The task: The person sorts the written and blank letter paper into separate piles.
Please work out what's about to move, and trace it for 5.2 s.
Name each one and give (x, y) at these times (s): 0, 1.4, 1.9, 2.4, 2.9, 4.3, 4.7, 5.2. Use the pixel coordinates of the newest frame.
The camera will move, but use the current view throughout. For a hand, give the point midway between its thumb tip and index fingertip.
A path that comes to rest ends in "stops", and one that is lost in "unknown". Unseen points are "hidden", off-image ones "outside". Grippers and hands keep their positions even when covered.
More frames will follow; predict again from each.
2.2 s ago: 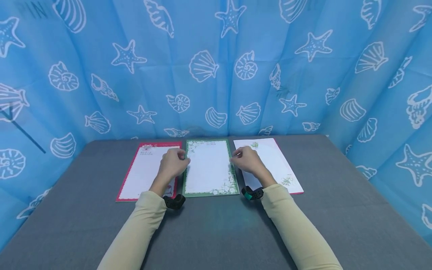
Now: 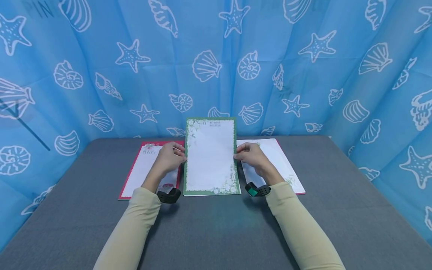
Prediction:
green-bordered letter paper: (211, 156) (196, 146) (181, 147) (167, 153) (160, 162) (156, 167) stops
left hand: (189, 155) (173, 144) (159, 143) (147, 146) (140, 153) (146, 159) (167, 156) (188, 159)
right hand: (240, 154) (226, 146) (211, 145) (197, 150) (188, 158) (190, 160) (206, 158) (228, 156)

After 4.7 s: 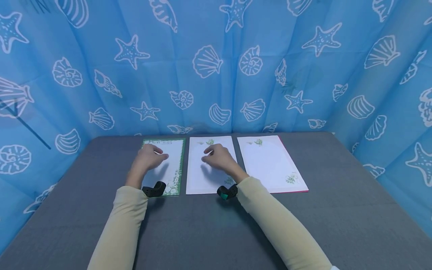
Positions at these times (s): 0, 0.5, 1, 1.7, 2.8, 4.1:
white letter paper with leaf motifs: (209, 167) (209, 167) (209, 167) (214, 163) (231, 147) (270, 159)
left hand: (168, 154) (189, 157) (193, 160) (195, 160) (207, 145) (247, 162)
right hand: (207, 156) (229, 153) (238, 156) (238, 155) (258, 138) (294, 147)

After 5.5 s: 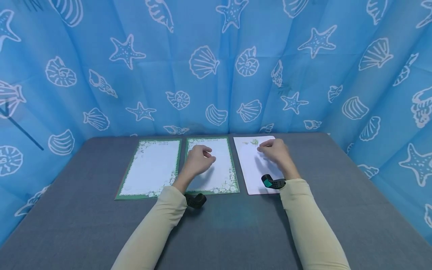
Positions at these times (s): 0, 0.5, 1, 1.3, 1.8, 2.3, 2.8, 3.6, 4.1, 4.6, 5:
green-bordered letter paper: (214, 167) (214, 167) (214, 167) (214, 167) (210, 165) (210, 164) (209, 159) (208, 154) (207, 152) (203, 150) (192, 148)
left hand: (218, 154) (193, 151) (192, 163) (192, 162) (193, 158) (192, 156) (190, 154) (188, 153) (187, 150) (182, 145) (169, 141)
right hand: (264, 148) (241, 154) (236, 157) (235, 157) (235, 156) (235, 156) (236, 152) (237, 152) (237, 150) (233, 146) (222, 143)

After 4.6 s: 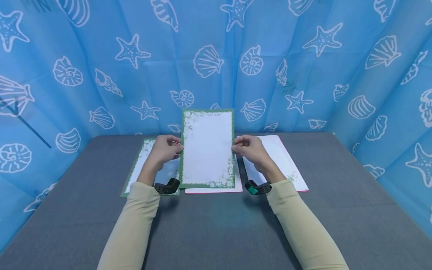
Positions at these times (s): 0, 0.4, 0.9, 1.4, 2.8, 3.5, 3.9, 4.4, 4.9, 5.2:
green-bordered letter paper: (208, 149) (196, 147) (174, 154) (161, 162) (156, 165) stops
white letter paper with leaf motifs: (237, 180) (237, 180) (237, 180) (237, 180) (237, 180) (237, 180) (237, 180) (237, 180) (237, 180) (212, 163)
left hand: (186, 144) (173, 140) (155, 145) (144, 151) (146, 156) (178, 146) (191, 150) (194, 155) (195, 160) (196, 159)
right hand: (237, 146) (226, 142) (203, 149) (188, 157) (191, 156) (218, 151) (228, 151) (238, 154) stops

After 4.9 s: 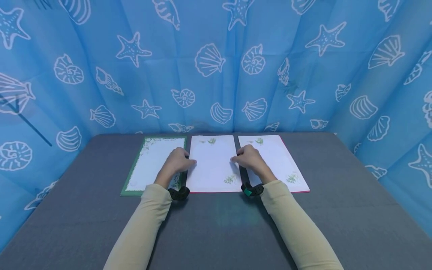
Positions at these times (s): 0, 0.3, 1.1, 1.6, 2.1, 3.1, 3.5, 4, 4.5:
white letter paper with leaf motifs: (213, 163) (213, 162) (214, 153) (227, 147) (253, 148) (270, 161) (271, 163) (275, 161) (275, 161)
left hand: (196, 159) (197, 158) (195, 147) (207, 144) (231, 145) (249, 159) (250, 159) (250, 158) (234, 155)
right hand: (239, 157) (239, 156) (244, 146) (258, 138) (279, 137) (295, 150) (295, 157) (297, 154) (284, 147)

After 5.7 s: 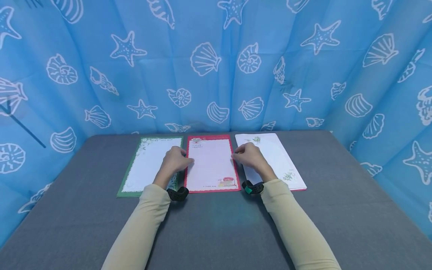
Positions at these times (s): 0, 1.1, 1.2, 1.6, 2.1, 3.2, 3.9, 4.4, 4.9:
red-bordered letter paper: (211, 163) (210, 162) (210, 161) (210, 158) (211, 146) (203, 132) (176, 138) (164, 148) (156, 158)
left hand: (194, 157) (193, 155) (193, 155) (192, 152) (191, 143) (184, 133) (158, 131) (147, 140) (139, 149)
right hand: (238, 154) (237, 153) (237, 152) (239, 148) (241, 141) (238, 132) (212, 134) (197, 143) (188, 155)

